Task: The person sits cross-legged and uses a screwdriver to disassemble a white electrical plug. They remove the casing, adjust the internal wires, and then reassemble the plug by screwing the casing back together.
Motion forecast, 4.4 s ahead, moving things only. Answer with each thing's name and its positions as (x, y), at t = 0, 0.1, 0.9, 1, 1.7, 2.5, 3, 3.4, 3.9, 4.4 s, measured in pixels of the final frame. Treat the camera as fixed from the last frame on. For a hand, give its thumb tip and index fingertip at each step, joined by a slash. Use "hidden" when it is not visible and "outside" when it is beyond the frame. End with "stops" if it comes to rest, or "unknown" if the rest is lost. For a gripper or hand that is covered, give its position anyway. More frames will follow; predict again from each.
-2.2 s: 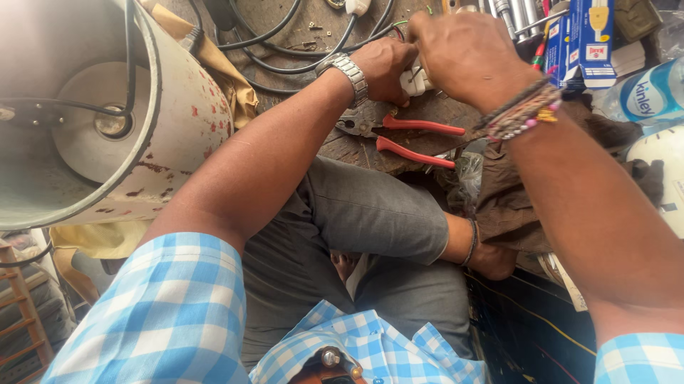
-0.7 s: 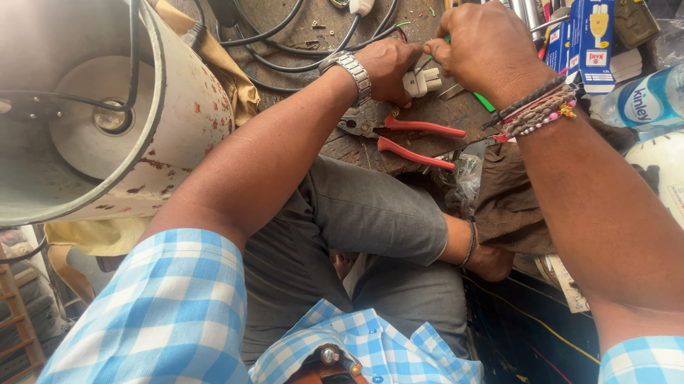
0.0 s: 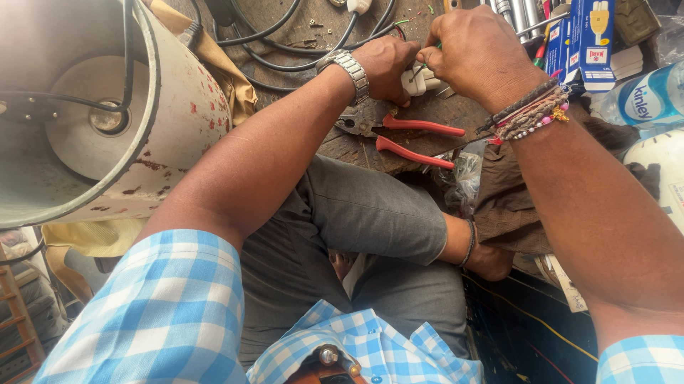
white plug body with pins: (419, 80) (419, 80) (411, 82) (414, 82) (415, 81) (413, 82) (418, 78) (417, 78) (406, 63) (405, 27)
green-handled screwdriver: (432, 51) (431, 51) hidden hidden hidden hidden (428, 64) (423, 65) (475, 71) (420, 91)
left hand: (404, 107)/(409, 58) (404, 107)/(409, 59) (403, 105)/(419, 70) (403, 106)/(406, 69) (406, 105)/(415, 57) (407, 103)/(408, 63) (406, 97)/(417, 60) (404, 98)/(408, 67) (403, 58)/(399, 54) (397, 14)/(398, 26)
right hand: (418, 54)/(436, 46) (417, 55)/(434, 47) (416, 56)/(438, 34) (428, 51)/(435, 34) (437, 48)/(441, 36) (435, 55)/(440, 46) (436, 57)/(432, 38) (439, 65)/(422, 51) (477, 76)/(480, 68) (409, 92)/(411, 77)

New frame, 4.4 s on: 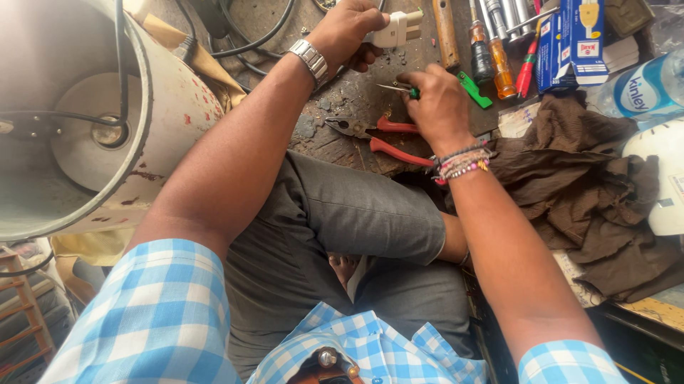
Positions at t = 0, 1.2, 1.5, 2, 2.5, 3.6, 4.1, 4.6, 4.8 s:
white plug body with pins: (393, 30) (403, 85) stops
green-handled screwdriver: (411, 92) (451, 93) (429, 93) hidden hidden (421, 93) (426, 87) (426, 92) (427, 94)
left hand: (384, 18)/(386, 29) (399, 68)/(398, 82) (397, 69)/(398, 81) (397, 70)/(398, 81) (396, 70)/(395, 83) (393, 100)/(401, 69) (396, 102)/(398, 68) (393, 92)/(393, 68) (392, 97)/(393, 70)
right hand: (401, 93)/(402, 79) (432, 93)/(447, 74) (427, 109)/(429, 90) (424, 108)/(424, 94) (421, 108)/(419, 93) (428, 101)/(421, 96) (429, 89)/(426, 89) (428, 91)/(423, 87) (426, 85)/(419, 76)

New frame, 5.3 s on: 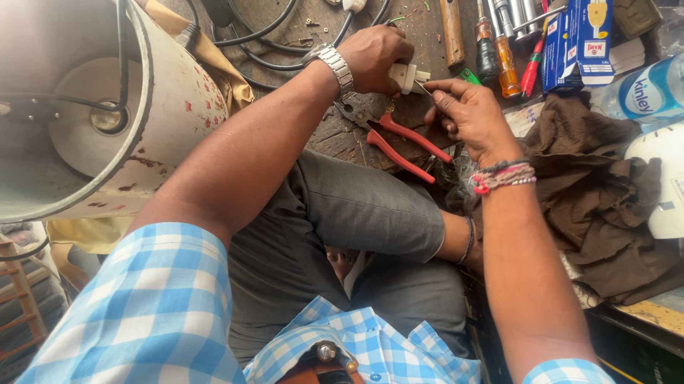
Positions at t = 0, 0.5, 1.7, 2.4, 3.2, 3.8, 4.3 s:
white plug body with pins: (407, 78) (409, 77) (411, 70) (407, 63) stops
white plug cover: hidden hidden hidden (404, 96) (400, 97) (463, 98) (473, 89)
green-handled screwdriver: (430, 94) hidden (424, 79) (446, 101) (427, 95) (493, 101) (467, 112)
small white strain-relief sleeve: hidden hidden hidden (383, 79) (374, 81) (410, 100) (438, 100)
left hand: (394, 96)/(400, 65) (395, 88)/(396, 62) (403, 80)/(399, 72) (398, 64)/(397, 62) (374, 75)/(377, 73) (409, 95)/(413, 86) (433, 89)/(438, 71)
right hand: (433, 95)/(424, 88) (430, 79)/(426, 73) (427, 103)/(432, 80) (436, 105)/(442, 91) (409, 97)/(417, 89) (471, 92)/(481, 85) (439, 106)/(447, 93)

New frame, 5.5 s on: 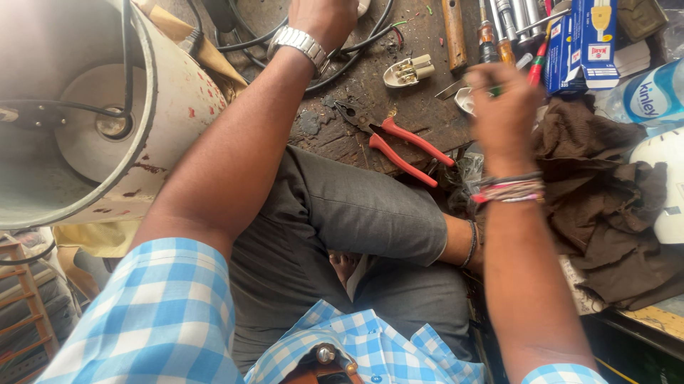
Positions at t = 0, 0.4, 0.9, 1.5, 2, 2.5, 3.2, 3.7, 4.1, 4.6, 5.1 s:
green-handled screwdriver: (494, 91) (439, 104) (453, 104) (460, 110) (456, 108) (447, 109) (448, 109) (454, 110) (459, 110) (443, 114) (428, 131)
black power cord with white plug: (321, 69) (290, 71) (285, 68) (286, 74) (273, 69) (293, 75) (324, 84) (341, 80) (344, 76) (273, 69) (295, 75)
left hand: outside/(341, 10) (381, 24)/(385, 15) (397, 36)/(387, 35) (395, 52)/(385, 58) (367, 67)/(370, 65) unknown
right hand: (471, 72)/(471, 72) (422, 100)/(423, 95) (426, 98)/(427, 94) (430, 98)/(430, 96) (429, 97)/(429, 95) (426, 97)/(426, 95) (426, 97)/(427, 95) (428, 97)/(428, 95) (429, 97)/(429, 95) (424, 110)/(428, 98) (495, 83)/(497, 75)

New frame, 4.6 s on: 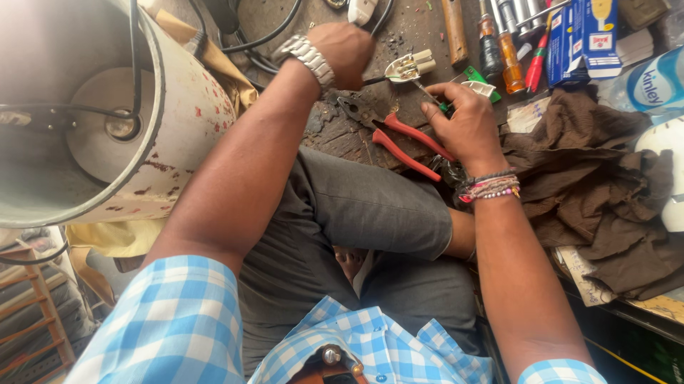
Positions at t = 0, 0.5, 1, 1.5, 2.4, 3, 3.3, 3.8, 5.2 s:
green-handled screwdriver: (440, 105) (425, 123) stops
black power cord with white plug: (273, 67) (293, 73) (286, 73) (276, 67) (267, 62) (268, 63) (268, 64) (268, 63) (275, 61)
small white strain-relief sleeve: (524, 51) (524, 51) (524, 41) (524, 31) (411, 60) (411, 58) (413, 55) (411, 57) (433, 51)
blue cardboard plug box: (600, 34) (600, 34) (603, 21) stops
left hand: (350, 71)/(345, 72) (383, 58)/(382, 61) (397, 62)/(388, 54) (410, 49)/(405, 50) (404, 43)/(402, 35) (405, 43)/(401, 40) (404, 47)/(399, 44) (404, 43)/(402, 40) (411, 32)/(409, 27)
right hand: (423, 106)/(426, 94) (493, 76)/(494, 68) (527, 60)/(523, 50) (524, 34)/(528, 29) (415, 64)/(414, 55) (413, 64)/(412, 56) (417, 61)/(416, 53) (423, 56)/(415, 54) (436, 55)/(438, 46)

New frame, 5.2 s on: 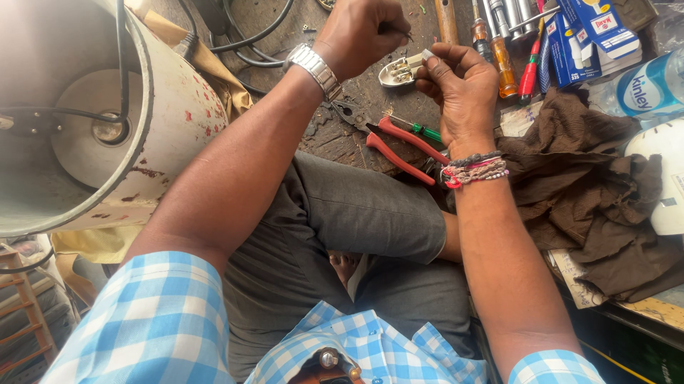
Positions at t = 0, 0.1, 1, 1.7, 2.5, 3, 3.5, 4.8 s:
small white strain-relief sleeve: (427, 54) (426, 54) (421, 44) (416, 52) (409, 63) (405, 65) (403, 81) (412, 77)
left hand: (405, 35)/(404, 29) (405, 40)/(403, 33) (409, 40)/(404, 36) (404, 54)/(403, 46) (400, 63)/(397, 64) (382, 76)/(381, 72) (390, 83)/(393, 79) (401, 80)/(404, 70)
right hand: (431, 58)/(433, 49) (430, 58)/(432, 47) (429, 48)/(429, 39) (426, 41)/(421, 46) (413, 64)/(411, 57) (405, 75)/(406, 62) (413, 77)/(408, 68) (414, 81)/(422, 70)

